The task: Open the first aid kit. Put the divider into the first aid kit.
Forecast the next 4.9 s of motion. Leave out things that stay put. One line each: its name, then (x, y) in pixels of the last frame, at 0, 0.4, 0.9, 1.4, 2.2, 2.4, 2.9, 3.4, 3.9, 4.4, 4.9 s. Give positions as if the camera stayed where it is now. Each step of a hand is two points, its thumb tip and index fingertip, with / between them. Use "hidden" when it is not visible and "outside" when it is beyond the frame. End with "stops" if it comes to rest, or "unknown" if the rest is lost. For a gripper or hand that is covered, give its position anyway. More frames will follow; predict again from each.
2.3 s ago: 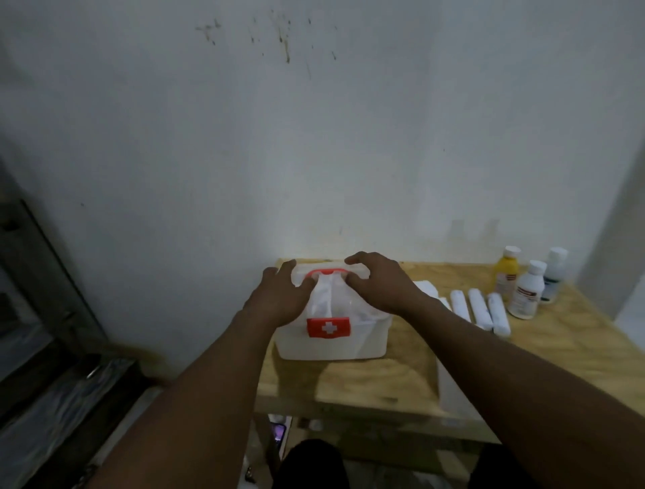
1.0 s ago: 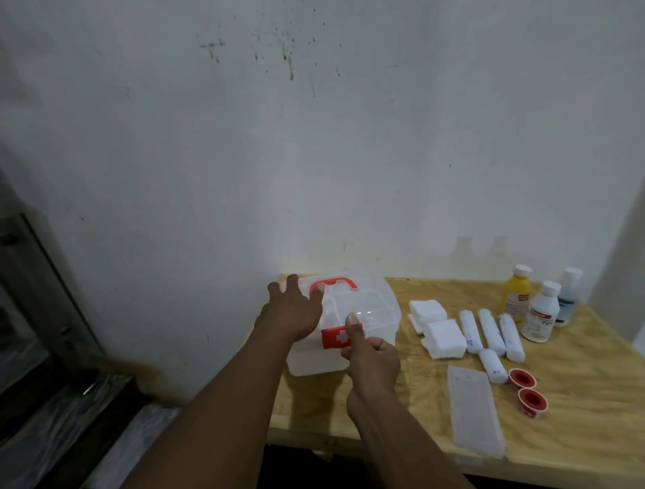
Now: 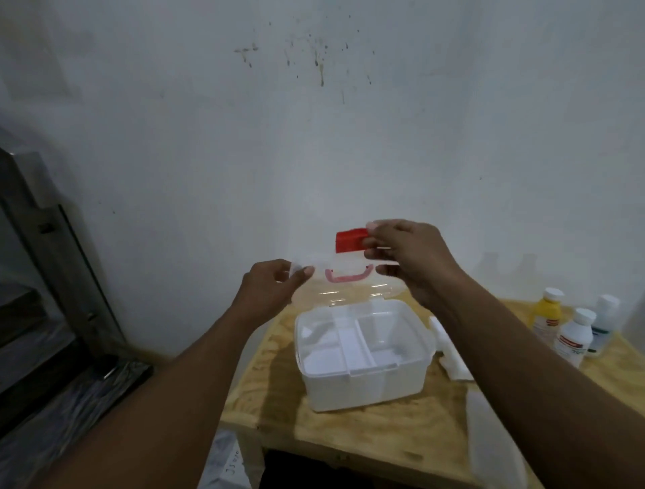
flat translucent plastic divider: (493, 444) (493, 444) (493, 444) (493, 444) (493, 444) (488, 432) (480, 384) (388, 317) (382, 326) (378, 327) hidden
left hand: (312, 265)/(303, 275) (302, 266)/(304, 273) (311, 284)/(306, 312) (316, 323)/(303, 337) (307, 312)/(307, 323) (309, 313)/(308, 325) (313, 314)/(312, 327) stops
right hand: (369, 225)/(370, 227) (382, 246)/(393, 232) (382, 295)/(389, 301) (417, 326)/(416, 318) (434, 318)/(436, 329) (471, 382)/(498, 363) (464, 374)/(481, 349) (382, 321)/(402, 309) (390, 332)/(395, 332) (377, 280)/(385, 314) (368, 279)/(354, 318)

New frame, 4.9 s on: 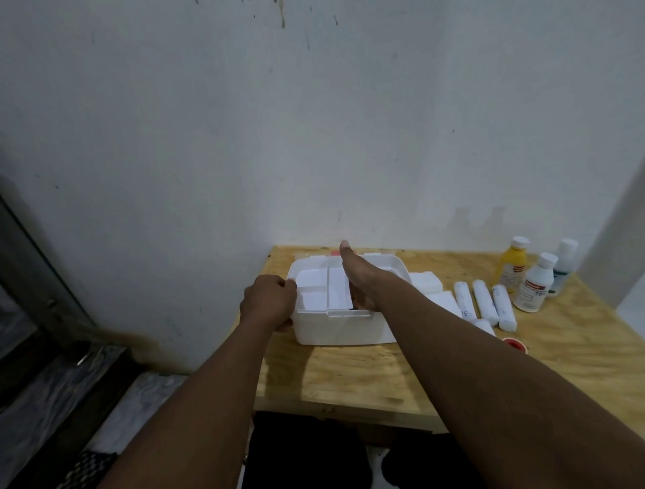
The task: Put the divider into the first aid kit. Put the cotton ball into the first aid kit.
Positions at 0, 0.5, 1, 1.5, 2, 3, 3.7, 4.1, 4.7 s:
white cotton pad: (442, 302) (442, 302) (442, 302) (457, 301) (471, 267) (306, 291) (309, 298) (312, 298) hidden
white cotton pad: (425, 282) (425, 282) (425, 282) (429, 290) (440, 252) (297, 248) (314, 267) (321, 266) hidden
left hand: (290, 278)/(293, 294) (297, 262)/(283, 265) (420, 261)/(422, 251) (423, 282)/(426, 265) (439, 261)/(429, 244) (287, 247)/(284, 254) (309, 269)/(301, 266) (307, 270)/(317, 268) (393, 251)/(396, 249)
right hand: (345, 239)/(332, 280) (398, 232)/(401, 237) (439, 312)/(455, 301) (457, 302)/(453, 293) (473, 268)/(470, 258) (310, 287)/(310, 282) (309, 287)/(320, 286) (315, 280)/(318, 284) (436, 282)/(444, 287)

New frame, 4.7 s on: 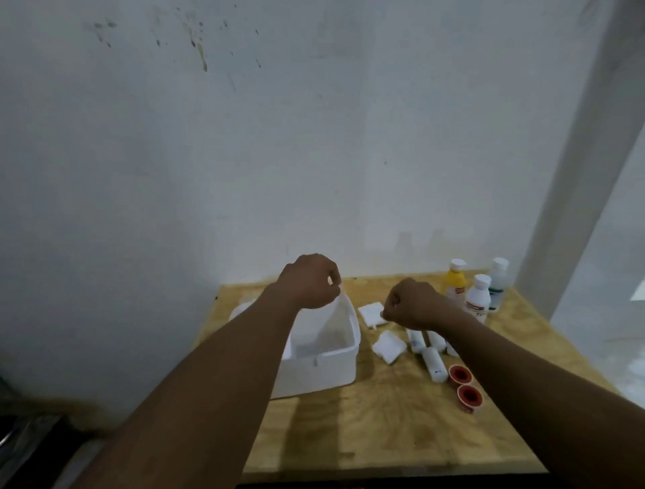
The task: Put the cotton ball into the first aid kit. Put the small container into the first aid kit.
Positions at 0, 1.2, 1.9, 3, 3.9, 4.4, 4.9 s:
white cotton pad: (389, 347) (379, 275) (251, 328) (242, 355) hidden hidden hidden
white cotton pad: (373, 315) (353, 259) (229, 302) (252, 317) (262, 311) stops
short white bandage roll: (434, 364) (434, 364) (434, 364) (434, 364) (434, 364) (439, 373) (399, 314)
left hand: (336, 286)/(340, 284) (341, 253)/(341, 254) (222, 297)/(214, 299) (252, 317)/(253, 318) (348, 291)/(347, 294) (353, 308)/(335, 290) (316, 291)/(300, 288)
right hand: (382, 315)/(390, 319) (383, 270)/(382, 268) (266, 329)/(274, 313) (254, 342)/(244, 346) (406, 307)/(405, 305) (436, 363)/(427, 324) (390, 312)/(401, 302)

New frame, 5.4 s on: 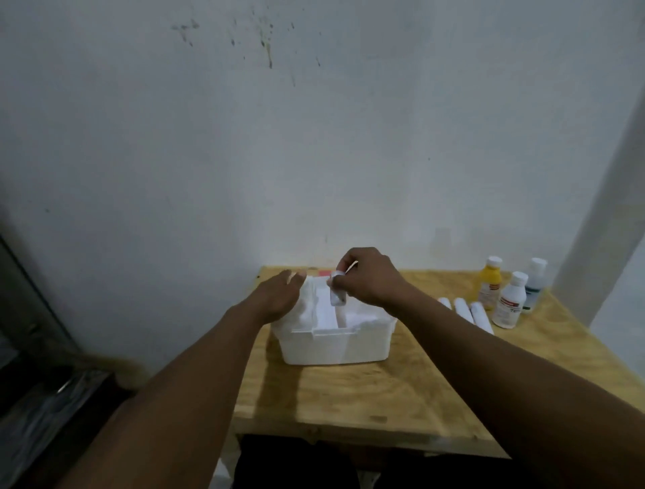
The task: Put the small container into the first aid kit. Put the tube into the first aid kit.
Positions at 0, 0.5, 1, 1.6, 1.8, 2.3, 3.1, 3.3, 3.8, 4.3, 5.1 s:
short white bandage roll: (338, 288) (318, 317) (341, 313) stops
red and white tape roll: (494, 364) (494, 364) (494, 364) (494, 364) (494, 364) (504, 359) (340, 286) (340, 292) (338, 297) stops
red and white tape roll: (500, 383) (500, 383) (500, 383) (500, 383) (500, 383) (499, 379) (323, 256) (328, 258) (336, 270) (338, 280) (339, 284)
left hand: (301, 269)/(291, 272) (297, 284)/(293, 278) (312, 271)/(301, 258) (474, 345)/(472, 337) (503, 392)/(501, 372) (514, 387)/(500, 375) (330, 258)/(322, 258) (336, 260)/(327, 260) (341, 271)/(336, 269) (339, 280)/(334, 280) (394, 273)/(395, 268)
right hand: (330, 280)/(339, 276) (311, 303)/(318, 306) (358, 281)/(352, 281) (520, 340)/(496, 337) (515, 368)/(496, 365) (508, 369)/(509, 365) (336, 286)/(339, 282) (342, 288)/(335, 285) (348, 293)/(336, 295) (354, 302)/(340, 296) (441, 282)/(433, 276)

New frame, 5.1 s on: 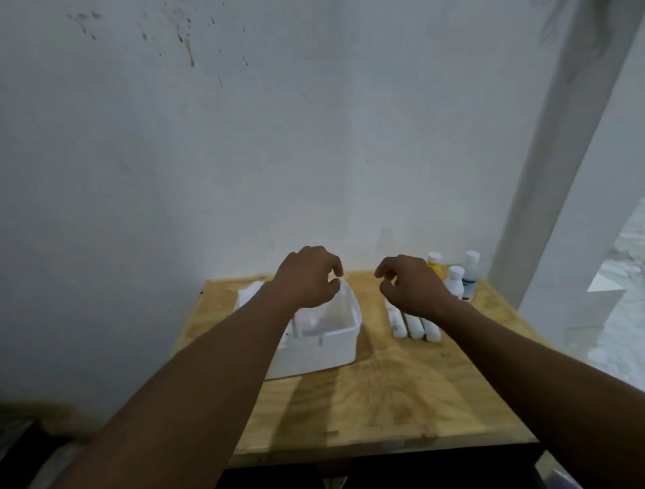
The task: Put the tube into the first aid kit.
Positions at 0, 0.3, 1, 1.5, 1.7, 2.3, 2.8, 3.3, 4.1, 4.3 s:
long white bandage roll: (396, 321) (396, 321) (401, 302) (397, 294) (396, 290) (391, 280) (322, 279) (313, 321) (318, 330) (315, 328)
long white bandage roll: (414, 326) (414, 326) (414, 326) (414, 326) (411, 312) (406, 312) (361, 272) (331, 315) (333, 326) (333, 326)
left hand: (338, 279)/(340, 274) (400, 325)/(402, 311) (406, 325)/(405, 309) (406, 324)/(403, 313) (405, 324)/(402, 314) (398, 293)/(388, 271) (323, 279)/(318, 268) (318, 328)/(313, 314) (325, 325)/(321, 316) (319, 307)/(319, 306)
right hand: (385, 284)/(377, 278) (425, 322)/(421, 312) (420, 328)/(424, 327) (418, 326)/(416, 324) (416, 325)/(411, 313) (408, 319)/(402, 311) (372, 276)/(372, 263) (328, 321)/(327, 306) (337, 325)/(335, 305) (345, 307)/(340, 290)

